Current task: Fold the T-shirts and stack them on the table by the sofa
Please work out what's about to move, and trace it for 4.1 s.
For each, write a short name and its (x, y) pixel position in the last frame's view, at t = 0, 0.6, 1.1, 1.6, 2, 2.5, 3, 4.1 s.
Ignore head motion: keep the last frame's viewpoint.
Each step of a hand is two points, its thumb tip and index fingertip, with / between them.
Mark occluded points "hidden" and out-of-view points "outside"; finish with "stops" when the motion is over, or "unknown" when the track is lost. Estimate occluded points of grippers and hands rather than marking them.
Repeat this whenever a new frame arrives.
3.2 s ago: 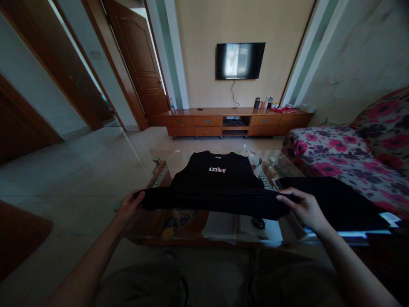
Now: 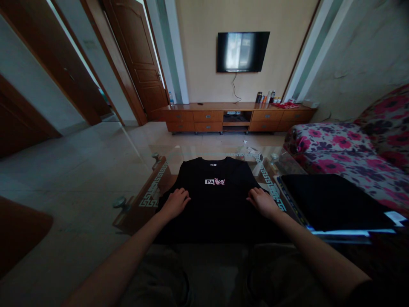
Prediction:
black sleeveless T-shirt with pink and white logo: (215, 200) (215, 201) (215, 200) (216, 198) (215, 198) (215, 197) (215, 196) (216, 187)
left hand: (190, 198)/(188, 200) (188, 201)/(184, 201) (176, 197)/(174, 200) (175, 194)/(174, 194) (172, 193)/(170, 193) (166, 189)/(165, 188) (164, 194)/(163, 189) (185, 203)/(185, 191)
right hand: (248, 198)/(251, 198) (252, 202)/(255, 197) (263, 198)/(263, 197) (266, 195)/(266, 187) (269, 194)/(273, 187) (274, 190)/(275, 184) (269, 196)/(266, 190) (245, 204)/(245, 191)

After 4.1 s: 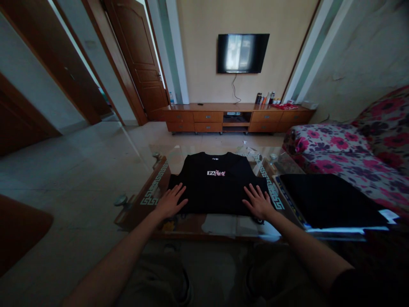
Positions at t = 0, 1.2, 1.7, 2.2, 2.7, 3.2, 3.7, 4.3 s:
left hand: (186, 201)/(186, 189) (207, 212)/(209, 208) (209, 208)/(209, 210) (209, 208)/(210, 210) (208, 208)/(209, 210) (208, 208)/(211, 209) (207, 210)/(210, 211) (195, 210)/(197, 212)
right hand: (245, 202)/(245, 189) (230, 210)/(226, 206) (222, 207)/(221, 208) stops

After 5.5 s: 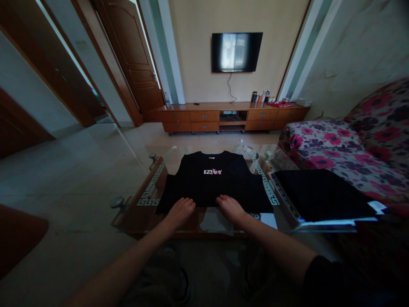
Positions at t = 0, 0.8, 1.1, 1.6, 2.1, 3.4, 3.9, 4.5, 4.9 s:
black sleeveless T-shirt with pink and white logo: (213, 182) (212, 182) (212, 182) (213, 183) (212, 185) (212, 194) stops
left hand: (190, 208)/(192, 210) (185, 208)/(187, 210) (185, 207)/(189, 205) (177, 207)/(185, 202) (171, 222)/(177, 207) (181, 213)/(179, 198) (178, 196)/(174, 185) (173, 180)/(167, 176) (181, 169)/(177, 166)
right hand: (219, 206)/(218, 206) (220, 206)/(218, 206) (220, 207)/(219, 206) (226, 207)/(221, 204) (241, 209)/(241, 208) (249, 209)/(249, 195) (249, 193)/(252, 181) (253, 179)/(260, 173) (242, 169)/(248, 165)

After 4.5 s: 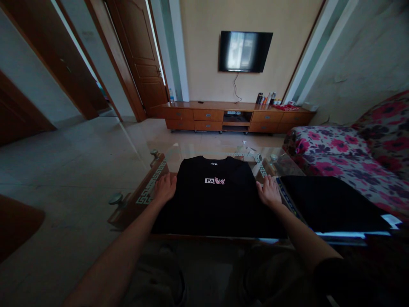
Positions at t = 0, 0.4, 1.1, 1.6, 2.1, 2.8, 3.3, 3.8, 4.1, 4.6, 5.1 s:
black sleeveless T-shirt with pink and white logo: (215, 197) (214, 195) (214, 196) (216, 194) (217, 211) (214, 210) (215, 211) (217, 200) stops
left hand: (175, 179)/(169, 174) (184, 167)/(179, 164) (187, 162)/(182, 156) (183, 159)/(184, 158) (167, 207)/(169, 210) (175, 221)/(180, 216) (171, 225)/(181, 216) (177, 202)/(185, 194) (177, 205)/(183, 201) (195, 190)/(195, 189) (213, 186)/(212, 174)
right hand: (258, 183)/(266, 177) (247, 171)/(253, 167) (243, 163)/(248, 159) (254, 164)/(255, 164) (271, 215)/(267, 212) (257, 224)/(248, 217) (254, 228)/(250, 225) (249, 217)/(246, 213) (250, 216)/(248, 214) (242, 192)/(243, 191) (215, 183)/(219, 173)

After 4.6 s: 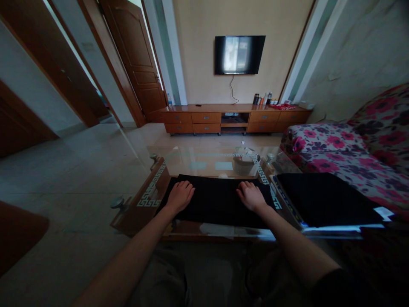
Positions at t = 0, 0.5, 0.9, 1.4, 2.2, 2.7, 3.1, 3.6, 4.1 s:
left hand: (193, 191)/(194, 190) (211, 186)/(209, 175) (210, 187)/(205, 176) (195, 185)/(188, 175) (192, 185)/(190, 176) (202, 198)/(202, 185) (212, 210)/(215, 194) (191, 195)/(187, 182) (174, 192)/(164, 190)
right hand: (238, 191)/(240, 190) (213, 184)/(216, 174) (217, 187)/(223, 178) (241, 188)/(246, 179) (246, 188)/(251, 178) (231, 204)/(232, 190) (225, 207)/(225, 192) (243, 193)/(248, 182) (242, 193)/(248, 182)

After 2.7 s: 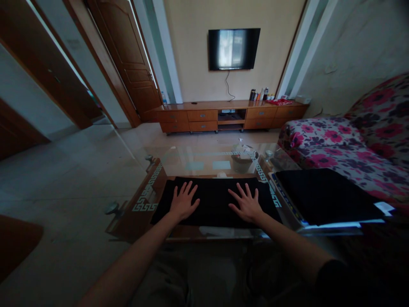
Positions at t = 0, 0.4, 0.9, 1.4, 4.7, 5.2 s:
black sleeveless T-shirt with pink and white logo: (214, 202) (214, 202) (214, 202) (211, 202) (229, 200) (229, 201)
left hand: (199, 200)/(199, 186) (210, 213)/(213, 195) (188, 197)/(183, 184) (170, 196)/(160, 193) unknown
right hand: (230, 205)/(230, 190) (223, 208)/(223, 193) (242, 193)/(246, 181) (241, 192)/(247, 181) (242, 189)/(242, 189) (245, 193)/(247, 192)

